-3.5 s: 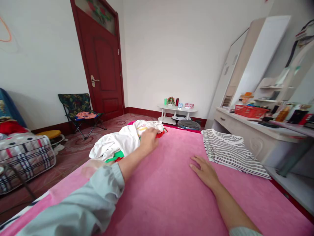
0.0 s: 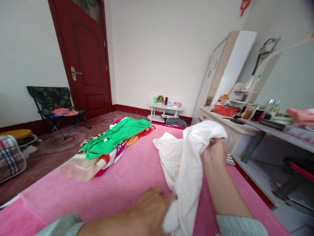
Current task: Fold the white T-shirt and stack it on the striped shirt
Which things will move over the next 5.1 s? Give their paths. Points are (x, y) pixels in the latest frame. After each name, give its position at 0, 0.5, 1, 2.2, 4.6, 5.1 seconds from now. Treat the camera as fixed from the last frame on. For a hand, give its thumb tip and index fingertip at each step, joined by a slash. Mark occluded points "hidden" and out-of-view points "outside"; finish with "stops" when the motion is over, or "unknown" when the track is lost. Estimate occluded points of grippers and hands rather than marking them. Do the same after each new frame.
white T-shirt: (189, 167) (164, 130) (170, 151) (173, 147) (171, 163) (177, 168)

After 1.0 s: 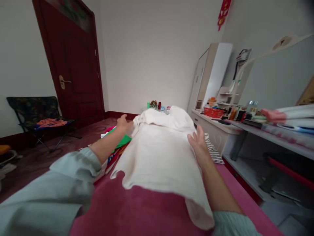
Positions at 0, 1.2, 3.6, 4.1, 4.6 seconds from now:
white T-shirt: (159, 156) (166, 151) (165, 168) (172, 173) (162, 167)
left hand: (134, 120)/(133, 114) (150, 174)/(151, 163) (153, 165)/(155, 157) unknown
right hand: (189, 134)/(196, 124) (172, 163)/(172, 156) (197, 145)/(204, 140) (212, 143)/(216, 137) (168, 160)/(170, 154)

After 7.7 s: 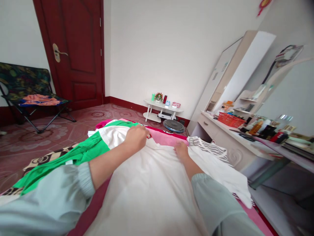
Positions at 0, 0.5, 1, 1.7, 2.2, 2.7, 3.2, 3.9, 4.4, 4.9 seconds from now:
white T-shirt: (156, 182) (161, 184) (163, 182) (164, 196) (164, 234) outside outside outside (164, 235) (170, 214)
left hand: (143, 135)/(147, 134) (149, 141)/(150, 140) (152, 140)/(151, 136) (120, 228)/(135, 201) unknown
right hand: (175, 146)/(176, 141) (180, 152)/(180, 150) (178, 147)/(181, 142) (211, 216)/(203, 203) unknown

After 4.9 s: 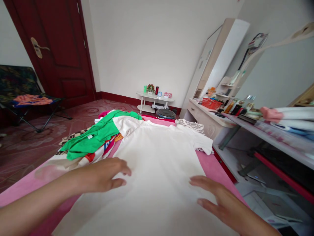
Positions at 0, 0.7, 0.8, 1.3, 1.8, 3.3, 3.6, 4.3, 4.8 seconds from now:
white T-shirt: (159, 167) (159, 167) (159, 167) (159, 167) (159, 167) (153, 156) (153, 160) (149, 165) (159, 162)
right hand: (202, 202)/(194, 184) (168, 147)/(168, 142) (167, 146)/(167, 140) (160, 143)/(163, 137) (157, 146)/(158, 140) (158, 146)/(159, 141) (163, 143)/(165, 137) (157, 131)/(159, 131) (168, 115)/(169, 115)

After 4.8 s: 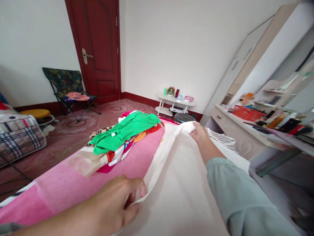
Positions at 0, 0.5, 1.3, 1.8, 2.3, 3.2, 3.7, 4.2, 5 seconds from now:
white T-shirt: (179, 177) (184, 166) (177, 160) (175, 162) (173, 158) (181, 201) outside outside outside
right hand: (192, 123)/(193, 123) (193, 145)/(200, 142) (179, 140)/(176, 138) (169, 134)/(170, 130) (169, 134)/(171, 129) (185, 174)/(183, 163) (181, 182)/(175, 172) (177, 191)/(170, 191) (177, 191)/(171, 191)

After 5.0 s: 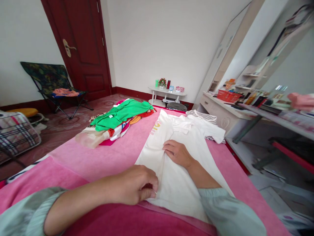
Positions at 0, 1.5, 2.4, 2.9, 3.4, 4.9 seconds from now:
white T-shirt: (174, 164) (175, 154) (176, 151) (175, 151) (176, 150) (167, 149)
left hand: (153, 196)/(155, 199) (170, 136)/(170, 131) (169, 136)/(170, 131) (169, 136)/(170, 131) (169, 136)/(170, 131) (167, 134)/(167, 126)
right hand: (167, 150)/(162, 151) (176, 142)/(172, 140) unknown

